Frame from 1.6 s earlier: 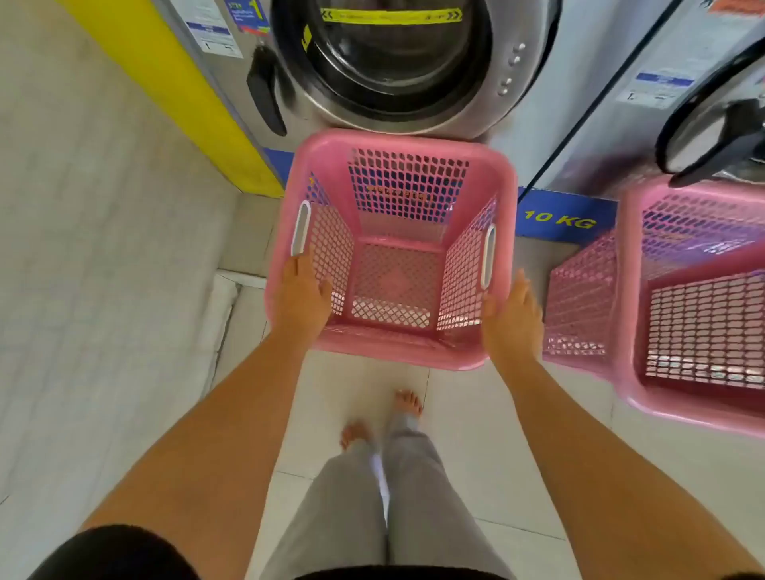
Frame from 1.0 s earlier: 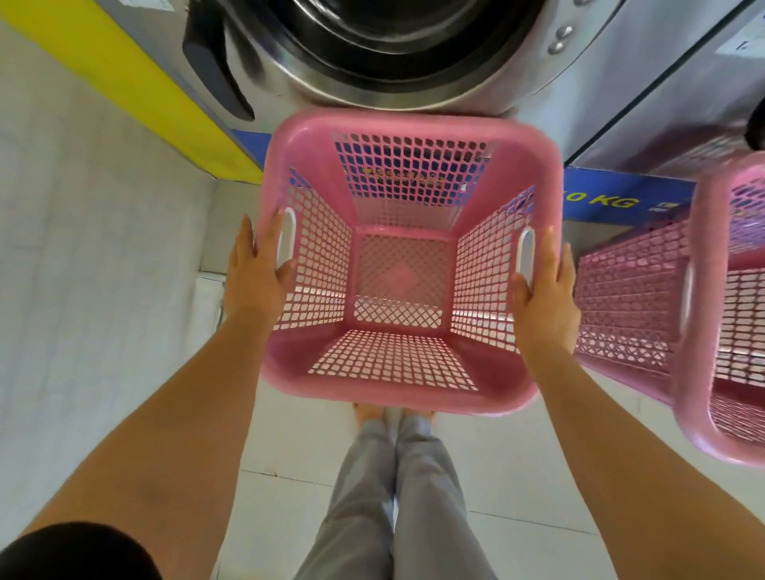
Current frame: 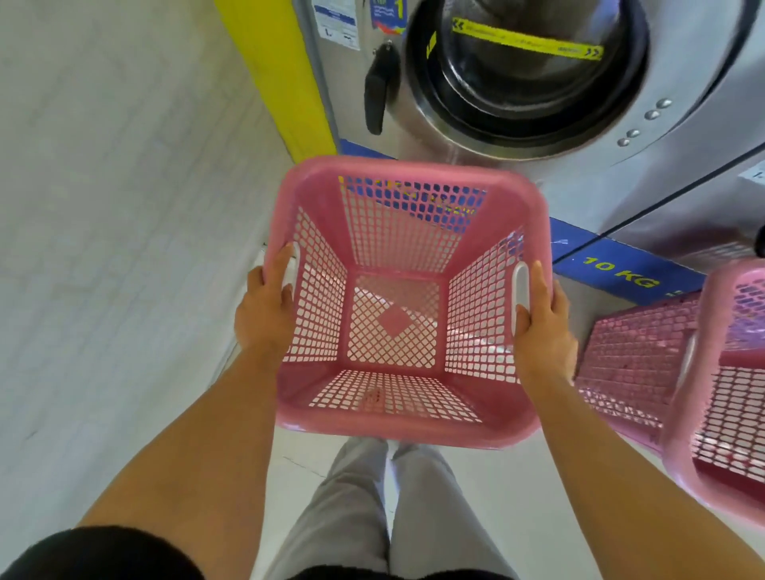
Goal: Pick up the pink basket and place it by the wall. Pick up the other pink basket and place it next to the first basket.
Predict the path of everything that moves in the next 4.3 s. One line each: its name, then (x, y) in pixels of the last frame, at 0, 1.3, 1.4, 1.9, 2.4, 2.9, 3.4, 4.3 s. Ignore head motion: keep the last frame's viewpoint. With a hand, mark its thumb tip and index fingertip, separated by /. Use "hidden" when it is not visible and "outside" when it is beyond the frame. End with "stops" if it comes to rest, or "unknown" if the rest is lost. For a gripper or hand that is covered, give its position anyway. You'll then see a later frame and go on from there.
pink rectangular laundry basket: (403, 306) (204, 528) (200, 522) (205, 498) (214, 488) (221, 485) (180, 471) (180, 471)
left hand: (288, 285)/(284, 244) outside outside outside outside outside outside outside
right hand: (524, 308)/(539, 265) (187, 500)/(144, 477) (180, 497)/(139, 474) (173, 474)/(140, 460) (175, 475)/(146, 460) (181, 482)/(143, 469) (173, 525)/(158, 490) outside/(362, 554)

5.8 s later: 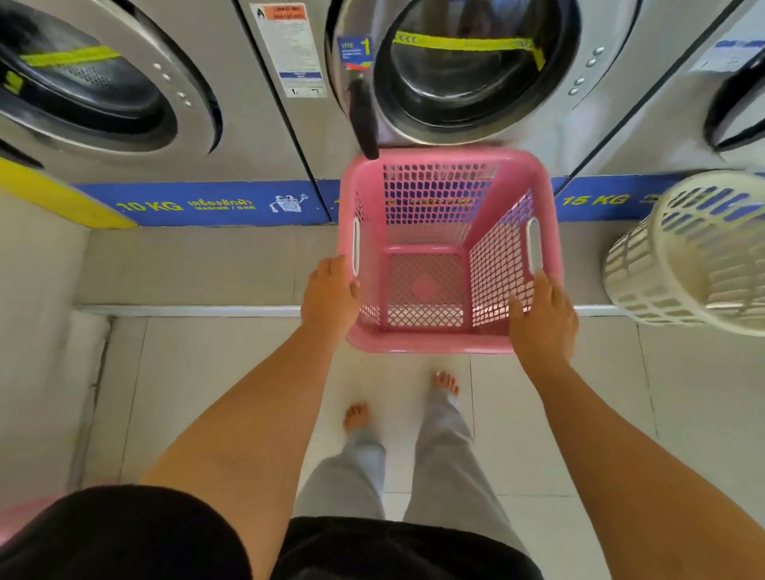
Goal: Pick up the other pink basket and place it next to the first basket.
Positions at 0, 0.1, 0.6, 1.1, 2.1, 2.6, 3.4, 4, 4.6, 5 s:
pink rectangular laundry basket: (440, 255) (440, 255) (434, 272) (434, 273) (326, 357) (155, 476) outside outside outside outside
left hand: (351, 282)/(343, 261) (357, 278)/(346, 257) (365, 257)/(353, 225) (355, 256)/(355, 220) (170, 449)/(149, 415) outside outside outside outside outside
right hand: (515, 300)/(540, 275) (526, 285)/(549, 259) (527, 253)/(531, 218) (536, 250)/(529, 216) (392, 312)/(374, 262) (155, 430)/(97, 395) outside outside outside outside

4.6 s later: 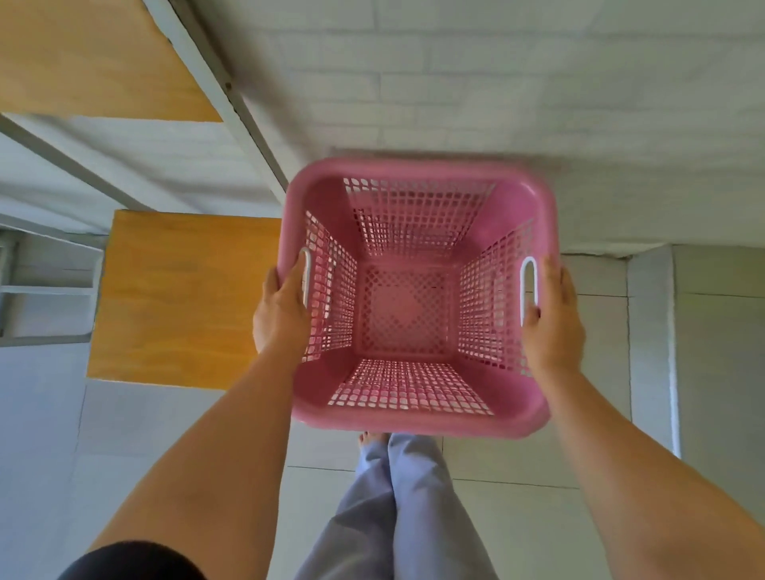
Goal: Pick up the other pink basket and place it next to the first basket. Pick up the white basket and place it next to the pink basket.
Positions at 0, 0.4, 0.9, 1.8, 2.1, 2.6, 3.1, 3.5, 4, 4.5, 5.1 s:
left hand: (291, 294)/(301, 249) (323, 307)/(324, 267) (353, 318)/(331, 278) outside/(567, 531) outside outside outside outside outside outside outside
right hand: (536, 306)/(548, 254) (513, 313)/(526, 267) (501, 336)/(522, 301) outside outside outside outside outside outside outside outside

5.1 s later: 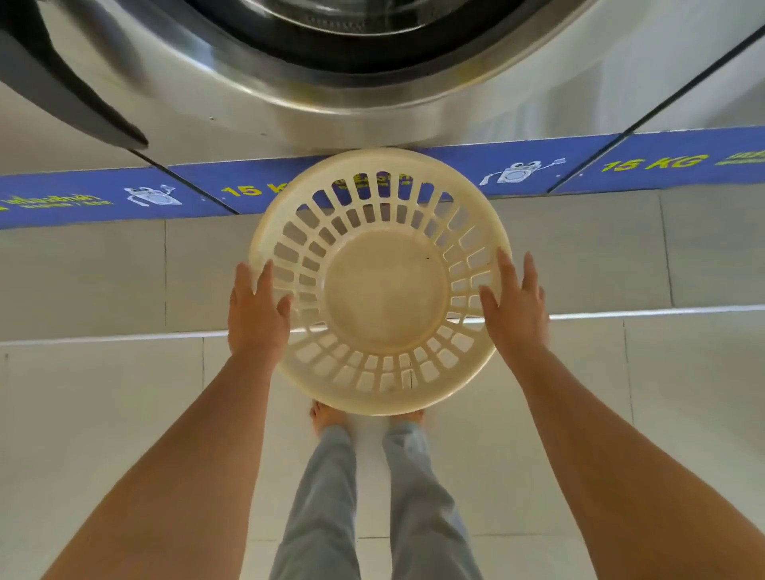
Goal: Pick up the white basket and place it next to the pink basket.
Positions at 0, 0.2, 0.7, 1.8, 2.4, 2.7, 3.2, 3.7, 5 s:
round white laundry basket: (382, 283) (383, 282) (365, 313) outside outside outside outside outside outside
left hand: (286, 294)/(265, 262) (279, 287)/(269, 253) (231, 322)/(228, 284) outside outside outside outside outside outside
right hand: (486, 285)/(506, 249) (479, 279)/(492, 240) (484, 298)/(482, 252) outside outside outside outside outside outside

